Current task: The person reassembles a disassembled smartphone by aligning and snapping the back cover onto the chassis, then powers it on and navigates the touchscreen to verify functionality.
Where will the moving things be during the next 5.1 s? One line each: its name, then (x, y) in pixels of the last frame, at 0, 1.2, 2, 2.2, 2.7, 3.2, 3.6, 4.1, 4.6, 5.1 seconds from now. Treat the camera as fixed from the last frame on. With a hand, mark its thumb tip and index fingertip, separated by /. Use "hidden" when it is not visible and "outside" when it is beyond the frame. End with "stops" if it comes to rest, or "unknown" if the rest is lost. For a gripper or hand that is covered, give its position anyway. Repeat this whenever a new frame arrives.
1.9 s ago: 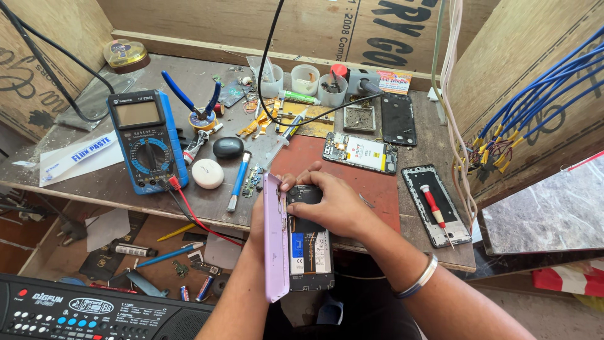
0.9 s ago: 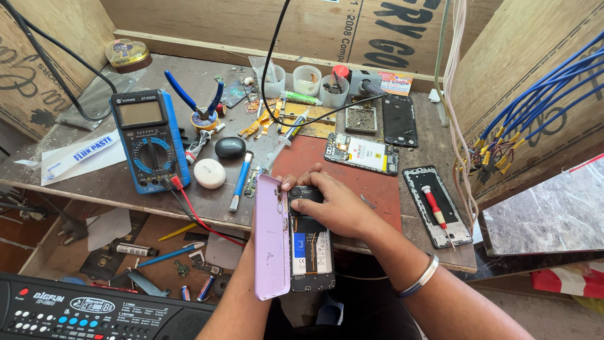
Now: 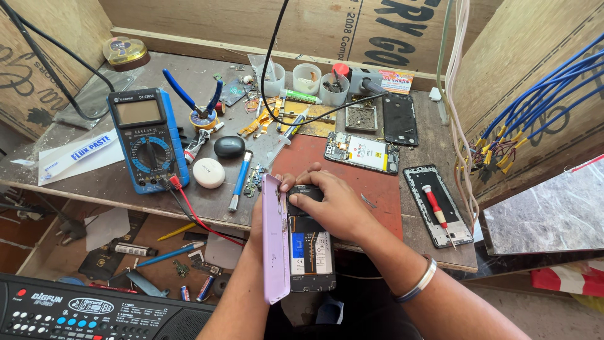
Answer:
black Samsung smartphone: (311, 241) (311, 200) (312, 185) (312, 178) (306, 186) (300, 191) (299, 191) (300, 190) (304, 193) (298, 194)
purple phone back cover: (276, 238) (285, 196) (297, 190) (299, 190) (299, 191) (299, 192) (297, 191) (299, 190) (304, 190) (306, 185)
left hand: (275, 175)/(284, 192) (282, 150)/(305, 145) (267, 147)/(283, 146) (266, 146)/(279, 148) (267, 146)/(274, 140) (267, 147)/(272, 142) (260, 147)/(274, 139) (260, 145)/(274, 134) (266, 155)/(292, 148) (255, 159)/(270, 155)
right hand: (295, 199)/(301, 186) (322, 208)/(339, 170) (318, 194)/(326, 164) (317, 190)/(322, 163) (316, 190)/(318, 167) (314, 191)/(314, 180) (315, 189)/(314, 178) (318, 188)/(314, 178) (321, 190)/(306, 194) (323, 180)/(313, 169)

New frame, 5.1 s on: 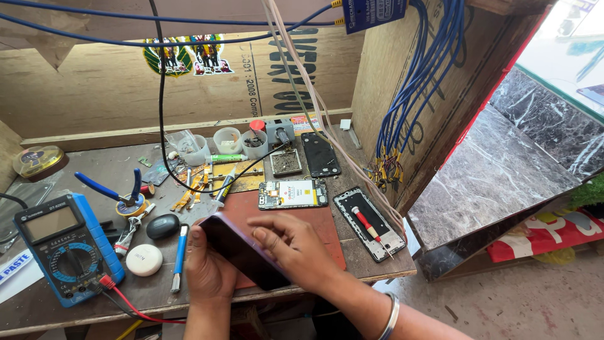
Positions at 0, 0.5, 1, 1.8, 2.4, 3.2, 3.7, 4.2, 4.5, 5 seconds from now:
black Samsung smartphone: (243, 253) (243, 243) (246, 255) (233, 248) (244, 263) (250, 264) (251, 263) (245, 266) (241, 252) (244, 242)
purple phone back cover: (249, 242) (235, 223) (239, 237) (223, 228) (236, 245) (246, 249) (247, 249) (236, 249) (238, 235) (253, 224)
left hand: (194, 231)/(210, 222) (225, 232)/(228, 220) (233, 244)/(237, 233) (194, 241)/(202, 229) (222, 247)/(219, 238) (211, 250)/(208, 241) (217, 249)/(215, 240) (215, 249)/(213, 239) (191, 247)/(191, 239) (230, 251)/(226, 233)
right hand: (258, 233)/(250, 225) (257, 233)/(244, 214) (264, 240)/(252, 223) (255, 255)/(248, 225) (263, 253)/(257, 240) (289, 261)/(277, 244) (273, 269)/(264, 233) (262, 265)/(253, 247) (269, 273)/(265, 247) (272, 242)/(265, 224)

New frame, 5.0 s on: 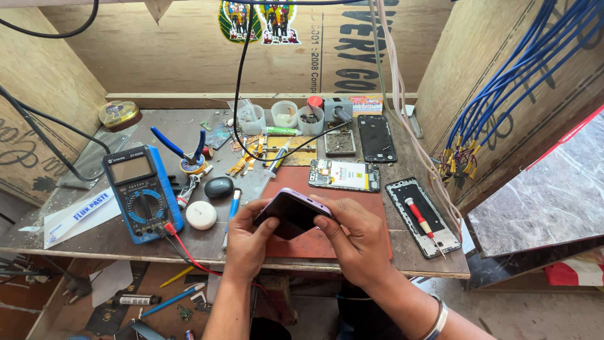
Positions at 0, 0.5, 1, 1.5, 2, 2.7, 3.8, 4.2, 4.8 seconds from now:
black Samsung smartphone: (292, 213) (295, 214) (275, 217) (284, 235) (282, 242) (289, 242) (307, 235) (311, 240) (312, 237)
purple phone back cover: (302, 197) (300, 192) (276, 204) (278, 219) (278, 228) (287, 230) (307, 233) (311, 239) (312, 231)
small SIM card tray: (325, 227) (325, 227) (325, 227) (325, 227) (325, 227) (325, 227) (325, 227) (326, 228) (338, 202)
left hand: (276, 220)/(274, 202) (285, 221)/(286, 210) (277, 225)/(269, 202) (269, 227)/(264, 205) (266, 230)/(259, 221) (260, 229)/(252, 220) (291, 231)/(287, 219) (289, 236)/(287, 229) (290, 230)/(288, 222)
right hand: (320, 218)/(316, 199) (310, 208)/(310, 186) (298, 222)/(291, 206) (299, 231)/(294, 224) (295, 237)/(290, 223) (312, 246)/(309, 226) (343, 244)/(337, 232) (335, 232)/(332, 215) (343, 214)/(336, 194)

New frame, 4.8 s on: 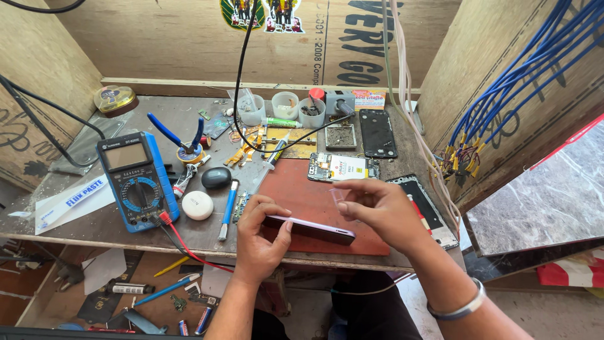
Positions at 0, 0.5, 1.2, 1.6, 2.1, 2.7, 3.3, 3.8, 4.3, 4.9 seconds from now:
black Samsung smartphone: (310, 230) (309, 228) (304, 227) (304, 225) (307, 218) (311, 190) (306, 182) stops
purple phone back cover: (310, 225) (309, 219) (305, 219) (305, 217) (308, 210) hidden hidden hidden hidden hidden
small SIM card tray: (337, 196) (343, 214) hidden hidden hidden hidden hidden hidden hidden hidden
left hand: (288, 223)/(285, 215) (292, 219)/(287, 210) (286, 218)/(283, 210) (285, 216)/(282, 208) (290, 222)/(283, 207) (301, 210)/(299, 206) (300, 204)/(296, 196) (293, 198)/(294, 189) stops
right hand: (341, 209)/(335, 189) (347, 226)/(344, 207) (341, 228)/(342, 217) (336, 235)/(337, 223) (333, 228)/(355, 196) (307, 203)/(313, 176) (310, 197)/(327, 174) (309, 194)/(320, 172) (318, 195)/(327, 174) (319, 195)/(328, 176)

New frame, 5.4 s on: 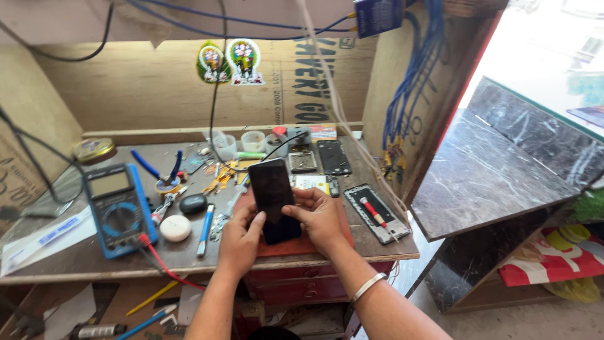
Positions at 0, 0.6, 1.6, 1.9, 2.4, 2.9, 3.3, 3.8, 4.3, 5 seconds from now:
left hand: (263, 214)/(266, 206) (256, 215)/(260, 208) (283, 217)/(273, 198) (265, 202)/(269, 192) (265, 204)/(268, 191) (276, 223)/(269, 194) (273, 214)/(270, 193) stops
right hand: (282, 208)/(288, 191) (278, 208)/(286, 188) (293, 201)/(295, 183) (297, 198)/(292, 185) (298, 199)/(292, 184) (295, 202)/(291, 184) (296, 213)/(291, 183) (295, 208)/(289, 184) stops

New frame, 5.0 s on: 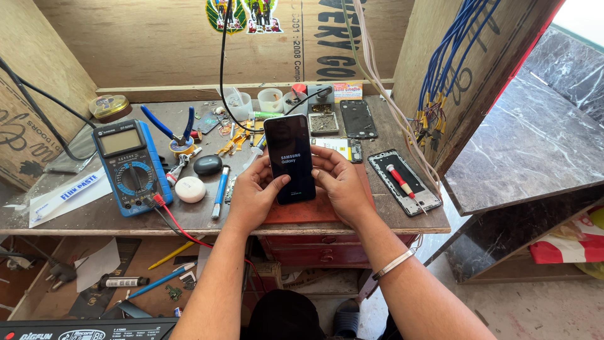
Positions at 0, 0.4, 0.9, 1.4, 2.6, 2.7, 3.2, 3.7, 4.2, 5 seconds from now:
left hand: (288, 179)/(285, 158) (288, 178)/(286, 160) (288, 179)/(285, 160) (288, 179)/(285, 160) (289, 179)/(285, 160) (289, 179)/(285, 160) (288, 179)/(285, 159) (285, 178)/(284, 158) (278, 181)/(282, 159) (274, 181)/(283, 160)

